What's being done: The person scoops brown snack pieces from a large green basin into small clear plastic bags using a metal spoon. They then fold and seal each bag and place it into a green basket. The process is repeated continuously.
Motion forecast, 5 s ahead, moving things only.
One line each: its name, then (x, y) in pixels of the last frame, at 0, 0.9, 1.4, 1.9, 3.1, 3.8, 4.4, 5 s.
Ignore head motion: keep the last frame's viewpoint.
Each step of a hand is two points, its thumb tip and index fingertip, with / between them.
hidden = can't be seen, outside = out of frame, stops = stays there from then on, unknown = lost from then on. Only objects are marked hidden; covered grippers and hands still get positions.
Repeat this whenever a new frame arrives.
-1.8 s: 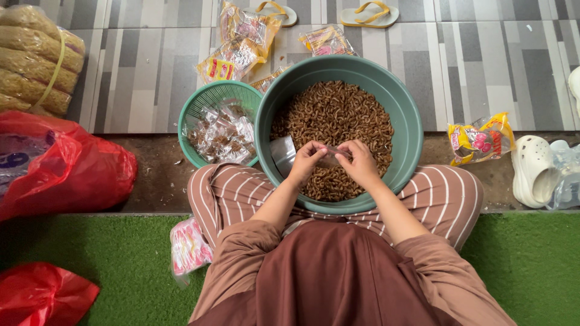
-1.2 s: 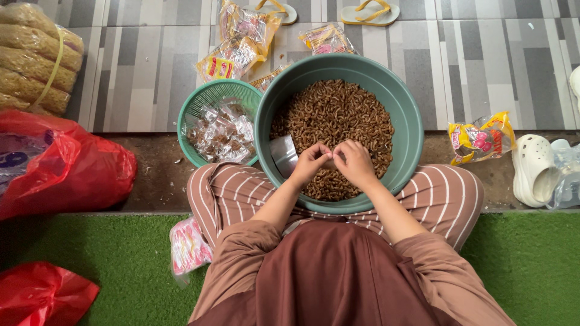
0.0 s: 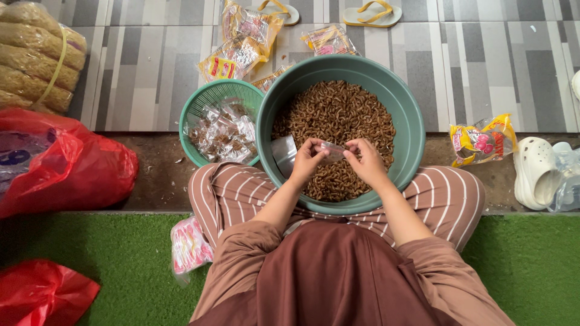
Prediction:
small clear plastic bag: (333, 152) (261, 118) hidden hidden hidden hidden hidden hidden
small clear plastic bag: hidden hidden hidden (283, 147) (333, 161) (328, 150) (337, 162) (324, 152)
left hand: (327, 152)/(324, 144) (250, 121)/(251, 115) (266, 122)/(264, 108) (301, 156)/(301, 156) (332, 161)/(330, 164) (337, 167)/(335, 164) (338, 174)/(343, 156) (335, 157)/(326, 146)
right hand: (345, 153)/(348, 146) (347, 152)/(348, 146) (342, 164)/(342, 159) (339, 165)/(338, 161) (335, 164)/(337, 166) (341, 162)/(336, 156) (337, 169)/(334, 163) (375, 153)/(388, 148)

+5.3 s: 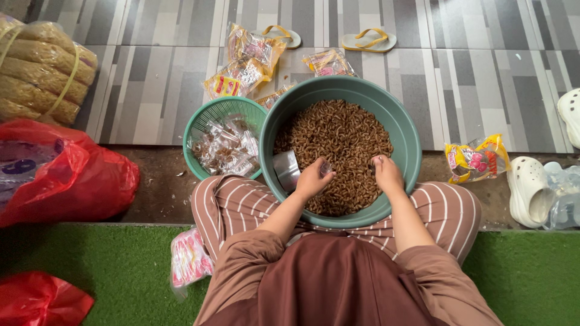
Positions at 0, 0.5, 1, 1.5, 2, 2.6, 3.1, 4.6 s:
small clear plastic bag: (324, 168) (320, 165) (318, 166) (316, 164) (319, 165) (320, 164) (311, 160) (318, 163)
metal spoon: (376, 162) (360, 159) (348, 169) (356, 167) (362, 159) (348, 154) (352, 162) (356, 153)
left hand: (335, 174)/(327, 164) (329, 168)/(322, 161) (328, 168)/(320, 160) (326, 168)/(317, 155) (324, 172)/(318, 155) (329, 172)/(320, 153) (324, 163)/(310, 146) (330, 171)/(318, 148)
right hand: (377, 158)/(377, 158) (373, 152)/(368, 153) (356, 162)/(350, 167) (369, 159)/(361, 162) (387, 151)/(378, 154) (363, 152)/(358, 152) (366, 157)/(361, 159) (379, 149)/(370, 151)

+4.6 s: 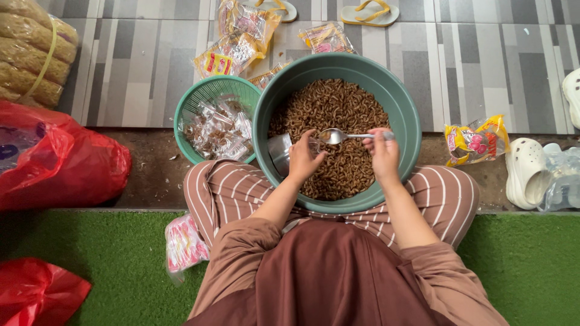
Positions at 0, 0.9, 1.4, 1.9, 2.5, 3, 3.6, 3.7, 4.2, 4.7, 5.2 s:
small clear plastic bag: (314, 146) (326, 152) (337, 152) (328, 143) (328, 145) (333, 149) (332, 144) (334, 140) (330, 141) (331, 146) (322, 142)
metal spoon: (353, 136) hidden hidden (375, 141) (372, 142) hidden hidden hidden hidden hidden (377, 139)
left hand: (326, 154)/(314, 130) (334, 163)/(327, 137) (334, 165)/(339, 157) (325, 149)/(329, 146) (326, 148)/(328, 149) (326, 148)/(334, 151) (319, 137)/(334, 137) (320, 136)/(333, 136) (322, 135)/(322, 135) (329, 142)/(328, 143) (313, 134)/(315, 135)
right hand: (377, 130)/(369, 132) (335, 157)/(336, 158) (348, 145)/(349, 145) (380, 131)/(379, 130) (377, 135)/(388, 120) (345, 146)/(343, 140) (346, 133)/(344, 134) (350, 130)/(346, 130) (340, 137)/(341, 136) (334, 145)/(337, 142) (336, 148)/(340, 147)

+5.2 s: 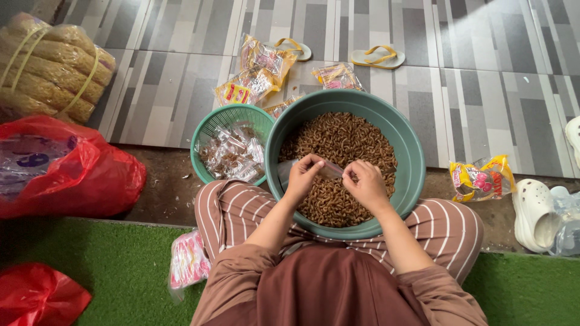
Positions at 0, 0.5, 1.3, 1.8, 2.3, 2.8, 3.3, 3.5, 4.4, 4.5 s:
small clear plastic bag: (331, 170) (313, 162) (327, 175) hidden hidden hidden hidden hidden hidden hidden
left hand: (322, 162)/(324, 164) (305, 154)/(308, 153) (323, 167)/(324, 168) (286, 149)/(284, 138) (305, 174)/(302, 173) (323, 181)/(326, 178) (330, 182)/(331, 175) (333, 178)/(329, 173) (334, 186)/(333, 184) (333, 186)/(332, 184)
right hand: (344, 177)/(348, 176) (347, 177)/(350, 177) (338, 183)/(343, 182) (343, 180)/(344, 172) (342, 188)/(342, 175) (334, 188)/(333, 177) (337, 187)/(334, 189) (338, 184)/(337, 187) (339, 185)/(340, 187) (342, 184)/(343, 179)

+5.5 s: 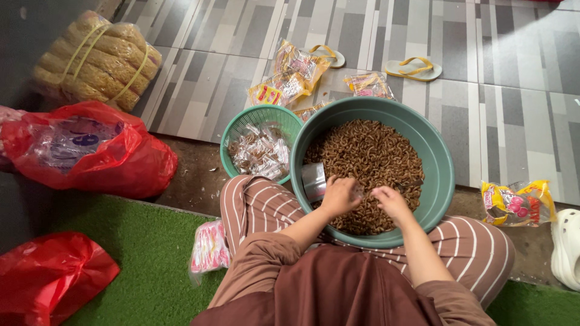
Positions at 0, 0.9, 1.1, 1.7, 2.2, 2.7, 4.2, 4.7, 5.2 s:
small clear plastic bag: (356, 192) (349, 187) (341, 182) (341, 186) (343, 189) (346, 190) (343, 189) (343, 187) (341, 194)
metal spoon: (410, 184) (407, 180) (401, 173) (378, 188) (391, 185) (395, 185) (381, 183) (392, 178) (410, 195)
left hand: (359, 199)/(357, 187) (355, 194)/(352, 182) (350, 188)/(344, 178) (350, 191)/(341, 176) (350, 196)/(343, 182) (352, 197)/(345, 182) (349, 198)/(342, 180) (353, 192)/(347, 174) (337, 182)/(350, 164)
right hand: (374, 190)/(370, 192) (413, 172)/(410, 172) (418, 172)/(412, 171) (395, 184)/(387, 184) (417, 185)/(407, 185) (423, 185)/(413, 184) (405, 180)/(394, 181) (400, 179)/(398, 177) (410, 195)/(407, 195)

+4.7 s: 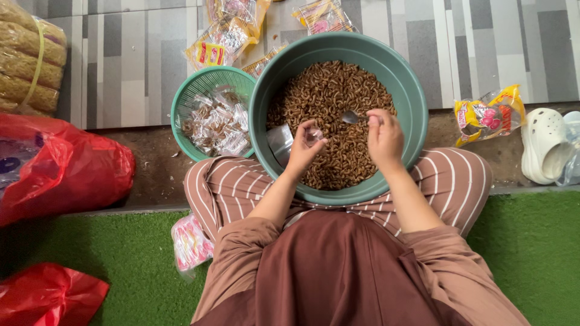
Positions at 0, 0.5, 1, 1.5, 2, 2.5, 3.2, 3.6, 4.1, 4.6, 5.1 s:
small clear plastic bag: (314, 137) (311, 147) (332, 145) (339, 138) (330, 136) (318, 131) (320, 134) (321, 134) (323, 133) (324, 139) (324, 139)
metal spoon: (362, 118) (384, 128) hidden hidden hidden (376, 123) (374, 128) (370, 133) (372, 132) (377, 121) (369, 122)
left hand: (324, 141)/(314, 121) (303, 136)/(314, 111) (337, 154)/(330, 121) (336, 151)/(342, 144) (320, 132)/(323, 134) (305, 126)/(308, 127) (310, 127)/(314, 127) (313, 130)/(314, 130) (318, 132)/(316, 130) (318, 132)/(317, 134) (318, 132)/(317, 135)
right hand: (370, 115)/(368, 113) (384, 127)/(382, 128) (331, 153)/(333, 145) (349, 132)/(347, 130) (382, 117)/(383, 105) (377, 123)/(374, 122) (392, 114)/(385, 119) (382, 118)/(376, 124) (391, 120)/(382, 124) (404, 113)/(393, 116) (395, 111)/(384, 115)

